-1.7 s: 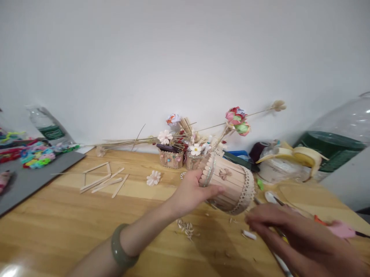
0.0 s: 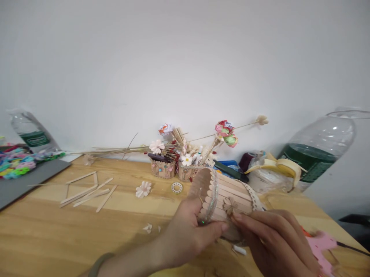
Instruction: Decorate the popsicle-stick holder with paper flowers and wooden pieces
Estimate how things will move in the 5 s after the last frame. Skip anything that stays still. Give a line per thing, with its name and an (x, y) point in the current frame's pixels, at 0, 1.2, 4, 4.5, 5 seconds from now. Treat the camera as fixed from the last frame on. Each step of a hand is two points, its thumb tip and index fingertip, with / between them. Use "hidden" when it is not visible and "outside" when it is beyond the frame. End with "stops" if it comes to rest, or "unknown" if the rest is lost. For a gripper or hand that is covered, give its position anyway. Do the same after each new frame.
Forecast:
popsicle-stick holder with lace trim: (225, 202) (229, 207) (206, 184) (210, 188) (223, 197)
left hand: (231, 226)/(237, 215) (234, 228)/(236, 210) (204, 193)/(208, 175) (207, 195)/(208, 180) (223, 208)/(217, 190)
right hand: (244, 221)/(237, 218) (244, 216)/(239, 217) (176, 219)/(175, 214) (190, 227)/(188, 232) unknown

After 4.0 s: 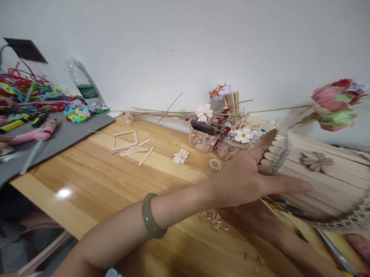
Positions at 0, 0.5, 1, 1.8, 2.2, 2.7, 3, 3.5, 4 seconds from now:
popsicle-stick holder with lace trim: (315, 178) (330, 187) (351, 207) outside outside outside outside outside outside
left hand: (324, 192)/(314, 165) (336, 199)/(315, 172) (369, 230)/(325, 191) outside outside outside outside outside unknown
right hand: (217, 197)/(214, 191) (246, 215)/(238, 217) unknown

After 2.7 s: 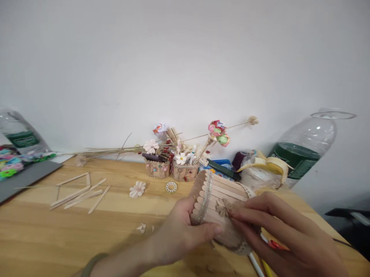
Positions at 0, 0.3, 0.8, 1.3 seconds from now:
left hand: (227, 230)/(227, 198) (226, 229)/(228, 203) (226, 232)/(228, 202) (230, 236)/(229, 205)
right hand: (247, 215)/(234, 219) (247, 218)/(234, 217) (251, 221)/(232, 217) (248, 220)/(235, 223)

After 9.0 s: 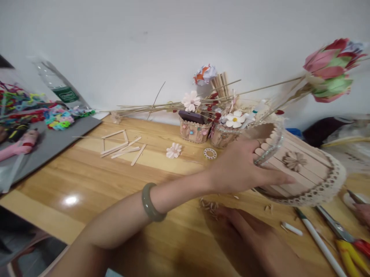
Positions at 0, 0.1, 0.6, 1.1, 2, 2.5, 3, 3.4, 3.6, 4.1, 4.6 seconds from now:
popsicle-stick holder with lace trim: (295, 168) (295, 164) (289, 160) (290, 162) (280, 162) (294, 176) (311, 182) (317, 184) (316, 185) (310, 185) (318, 188)
small wooden petal piece: hidden hidden hidden hidden hidden (324, 187) (339, 193) (354, 199) (356, 199) (328, 191) (325, 191)
left hand: (300, 182)/(296, 162) (299, 180)/(300, 162) (294, 177)/(303, 153) (297, 179)/(300, 150) (289, 175)/(276, 152) (307, 192)/(293, 166) (340, 211)/(311, 176) (351, 216)/(317, 178) (343, 216)/(322, 177) (329, 207)/(315, 177) (343, 214)/(321, 180)
right hand: (241, 231)/(216, 220) (231, 226)/(212, 214) (224, 220)/(224, 228) (222, 217)/(208, 218) (274, 216)/(266, 222) (348, 197)/(342, 198) (359, 203)/(361, 208) outside outside (349, 204)/(342, 204) (357, 213)/(344, 204)

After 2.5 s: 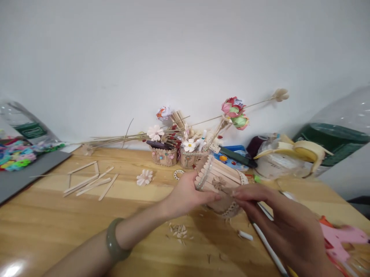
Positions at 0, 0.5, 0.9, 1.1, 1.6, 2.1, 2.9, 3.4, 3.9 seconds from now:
popsicle-stick holder with lace trim: (221, 186) (226, 190) (228, 191) (227, 192) (226, 192) (228, 193) (230, 196) (231, 196) (235, 198)
small wooden petal piece: (230, 192) (236, 195) (240, 198) (239, 198) (234, 195) (233, 195) (236, 199) (242, 203) hidden
left hand: (225, 198)/(223, 179) (235, 208)/(229, 185) (237, 210)/(231, 186) (236, 211)/(232, 185) (232, 206)/(230, 186) (236, 210)/(232, 187) (240, 216)/(235, 191) (240, 218)/(236, 191) (242, 222)/(240, 194)
right hand: (241, 197)/(237, 198) (245, 200)/(243, 204) (252, 202)/(245, 207) (253, 202)/(245, 205) (244, 202)/(239, 203) (249, 208)/(240, 202) (250, 203)/(242, 206) (260, 207)/(250, 207) (269, 209)/(257, 208)

